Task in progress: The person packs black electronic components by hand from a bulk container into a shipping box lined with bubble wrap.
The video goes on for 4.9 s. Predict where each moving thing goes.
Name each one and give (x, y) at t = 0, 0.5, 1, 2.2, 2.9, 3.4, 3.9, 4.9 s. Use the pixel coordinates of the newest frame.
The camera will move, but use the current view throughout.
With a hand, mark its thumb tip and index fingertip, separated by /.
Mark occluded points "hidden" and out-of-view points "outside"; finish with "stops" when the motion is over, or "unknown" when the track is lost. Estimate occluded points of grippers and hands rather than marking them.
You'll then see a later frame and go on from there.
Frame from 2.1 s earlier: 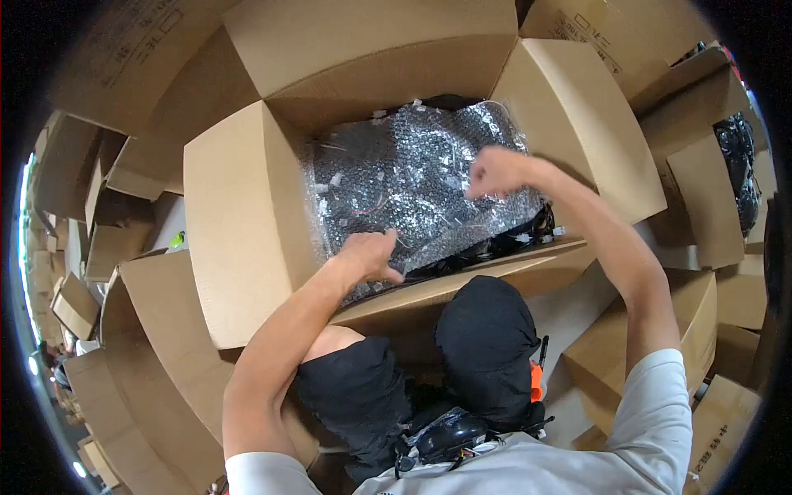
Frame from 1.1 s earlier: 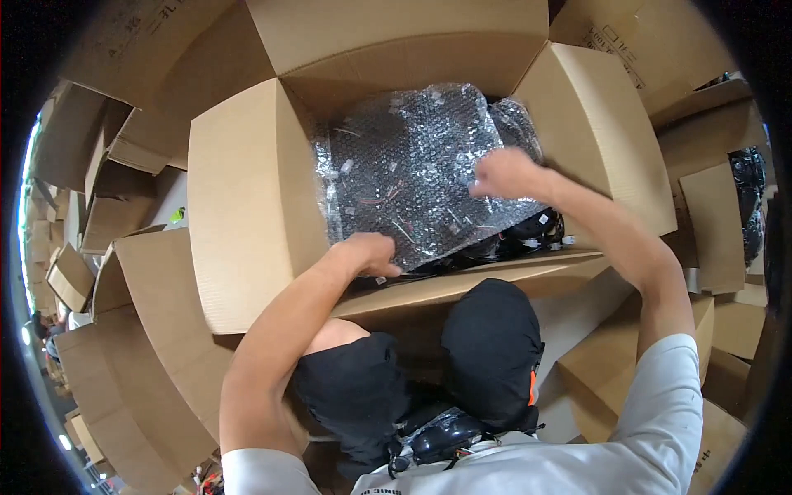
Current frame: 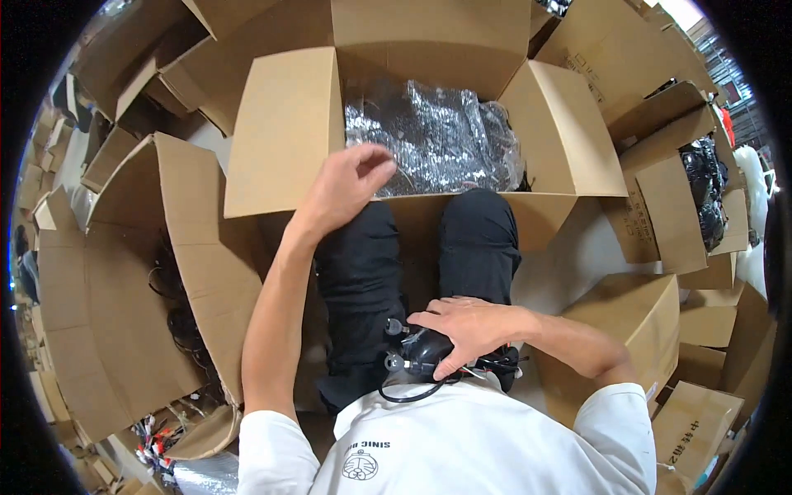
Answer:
stacked black round components with wires: (433, 349) (476, 282) (472, 227) (398, 96) (368, 102) stops
black round wired component: hidden hidden hidden hidden hidden (200, 242) (85, 241) (246, 173)
left hand: (392, 167)/(387, 161) (497, 309)/(449, 222) (414, 214)/(451, 204) (409, 147)/(408, 142) (162, 241)/(172, 247) (213, 238)/(194, 241) (94, 252)/(74, 237) (214, 329)/(213, 314)
right hand: (443, 372)/(418, 319) (490, 261)/(476, 217) (529, 182)/(494, 171) (384, 108)/(383, 101) (401, 233)/(388, 195) (388, 229)/(380, 200) (126, 230)/(116, 166) (253, 202)/(264, 134)

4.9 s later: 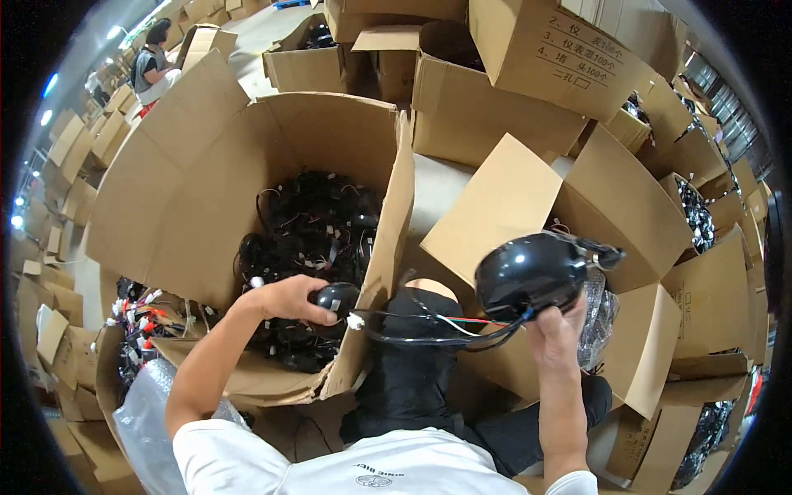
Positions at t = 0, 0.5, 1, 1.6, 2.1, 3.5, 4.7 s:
black round wired component: (532, 276) (550, 282) (600, 326) (612, 317) (575, 308) (543, 250) hidden
black round wired component: (334, 301) (396, 235) (556, 280) (566, 291) (569, 290) (536, 247) hidden
left hand: (335, 313)/(337, 297) (342, 251)/(399, 166) (556, 258)/(546, 232) (553, 292)/(553, 271) (565, 337)/(568, 273) (574, 284)/(564, 268) (302, 261)/(301, 254)
right hand: (547, 315)/(547, 253) (604, 262)/(553, 236) (635, 320)/(609, 301) (637, 335)/(620, 309) (574, 340)/(563, 320) (572, 252)/(574, 257) (592, 349)/(589, 348)

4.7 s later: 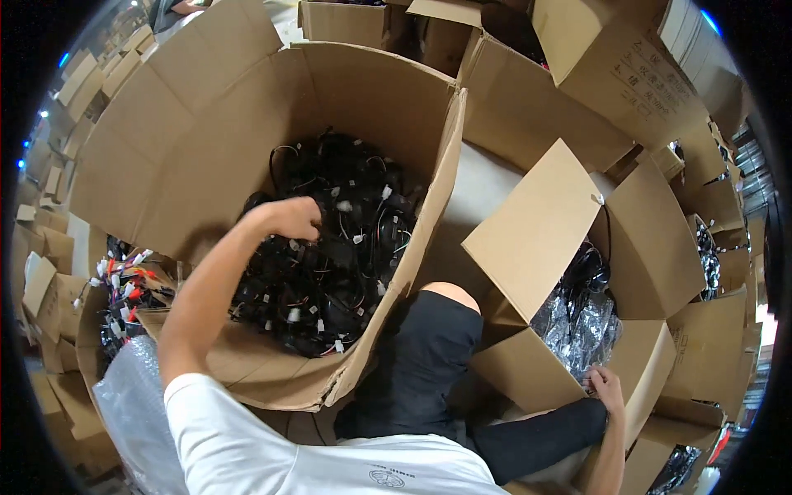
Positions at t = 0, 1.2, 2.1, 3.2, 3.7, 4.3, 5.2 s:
black round wired component: hidden (595, 303) (677, 417) (636, 295) (580, 284) hidden hidden
black round wired component: hidden (594, 368) (560, 280) (627, 295) (571, 279) hidden hidden
left hand: (318, 237)/(318, 228) (614, 285)/(613, 276) (561, 263)/(552, 254) (645, 271)/(633, 272) (611, 291)/(597, 277) (322, 221)/(305, 218) (312, 244)/(310, 240)
right hand: (593, 374)/(590, 372) (687, 324)/(650, 324) (742, 386)/(715, 371) (661, 306)/(639, 286) (614, 300)/(610, 303) (608, 366)/(602, 376) (596, 368)/(590, 375)

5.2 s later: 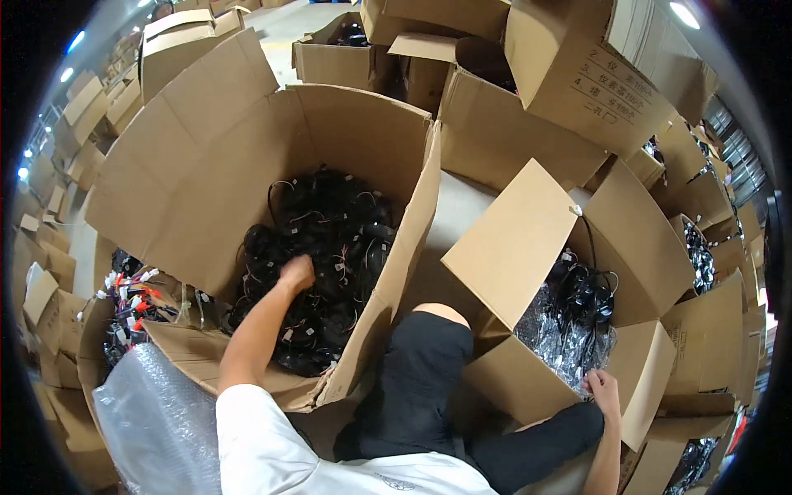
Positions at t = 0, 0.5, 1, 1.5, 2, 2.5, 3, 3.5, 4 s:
black round wired component: hidden hidden hidden (409, 222) (505, 345) (660, 391) (639, 403) (598, 271) (576, 260)
black round wired component: hidden hidden hidden hidden hidden hidden (384, 244) (452, 147) (553, 235)
left hand: (312, 270)/(310, 267) (332, 251)/(327, 253) (309, 218)/(305, 226) outside/(428, 47) (622, 202)/(604, 229) (362, 228)/(359, 237) (391, 231)/(382, 231) (477, 139)/(472, 126) (604, 248)/(613, 256)
right hand: (594, 375)/(589, 383) (596, 381)/(591, 389) (590, 370)/(584, 375) (574, 340)/(597, 294) (536, 391)/(572, 357) (660, 396)/(657, 382) (642, 393)/(642, 377) (642, 298)/(651, 281) (610, 338)/(652, 322)

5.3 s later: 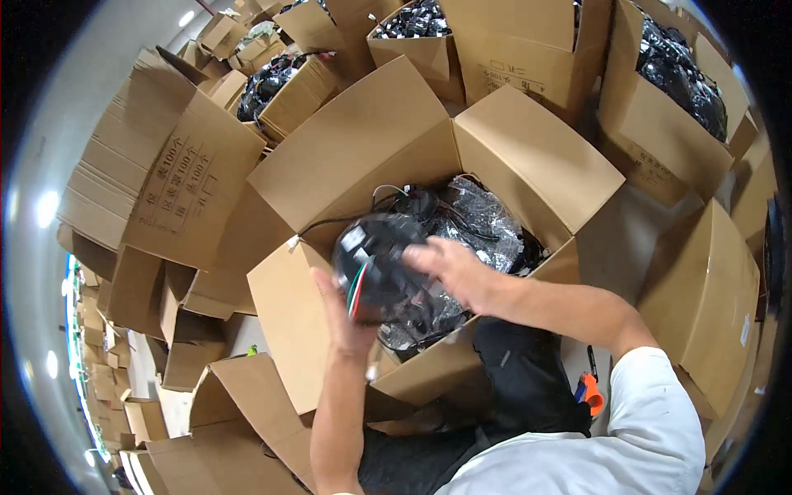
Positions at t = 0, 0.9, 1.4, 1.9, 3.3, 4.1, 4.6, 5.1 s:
black round wired component: (382, 261) (483, 158) hidden hidden hidden hidden hidden hidden
black round wired component: (375, 280) (474, 169) hidden hidden hidden hidden hidden hidden
black round wired component: hidden hidden (327, 389) (262, 450) (334, 388) (333, 383) (331, 422) (320, 413)
black round wired component: hidden hidden hidden hidden (244, 443) (317, 393) (333, 434) (310, 408)
left hand: (310, 269)/(371, 245) (273, 434)/(281, 435) (337, 388)/(331, 393) (255, 458)/(249, 440) (130, 364)/(102, 328) (316, 415)/(314, 392) (367, 467)/(282, 450) (310, 428)/(291, 395)
right hand: (407, 247)/(395, 255) (523, 168)/(529, 174) (542, 224)/(552, 227) (329, 350)/(324, 341) (324, 349)/(261, 370) (346, 385)/(321, 357) (337, 398)/(315, 369) (313, 407)/(301, 369)

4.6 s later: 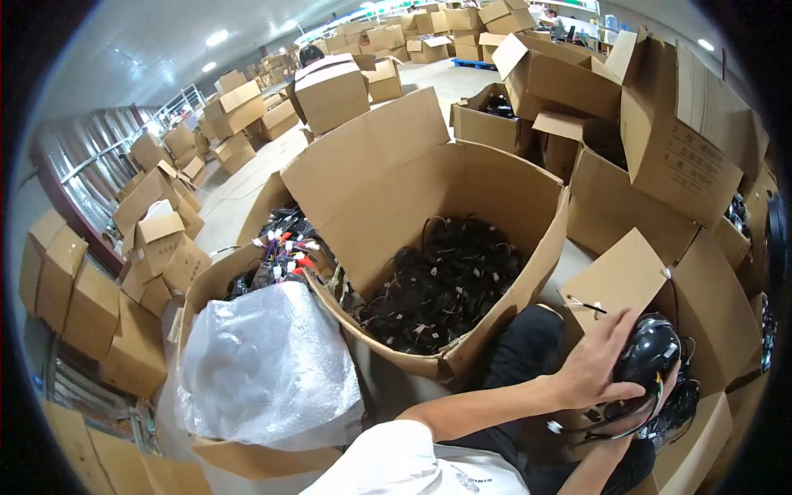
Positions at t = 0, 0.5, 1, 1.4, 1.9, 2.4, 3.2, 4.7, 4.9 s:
black round wired component: (658, 355) (662, 346) (686, 380) (650, 382) (697, 354) (688, 337) hidden hidden hidden
black round wired component: (639, 353) (665, 337) (677, 364) (658, 373) (689, 343) (699, 323) hidden hidden hidden
pair of black round wired components: hidden hidden hidden hidden hidden hidden hidden (531, 199) (563, 203)
left hand: (643, 391)/(638, 310) (656, 338)/(655, 314) (701, 348)/(694, 339) (658, 387)/(665, 355) (670, 350)/(669, 340) (697, 282)/(696, 280) (691, 313)/(683, 304) (500, 129)/(494, 147) (550, 91)/(547, 117)
right hand: (672, 359)/(665, 332) (685, 347)/(689, 332) (733, 328)/(706, 316) (671, 397)/(662, 350) (702, 361)/(702, 341) (699, 334)/(700, 321) (643, 363)/(638, 375) (594, 389)/(606, 381) (607, 337)/(625, 311)

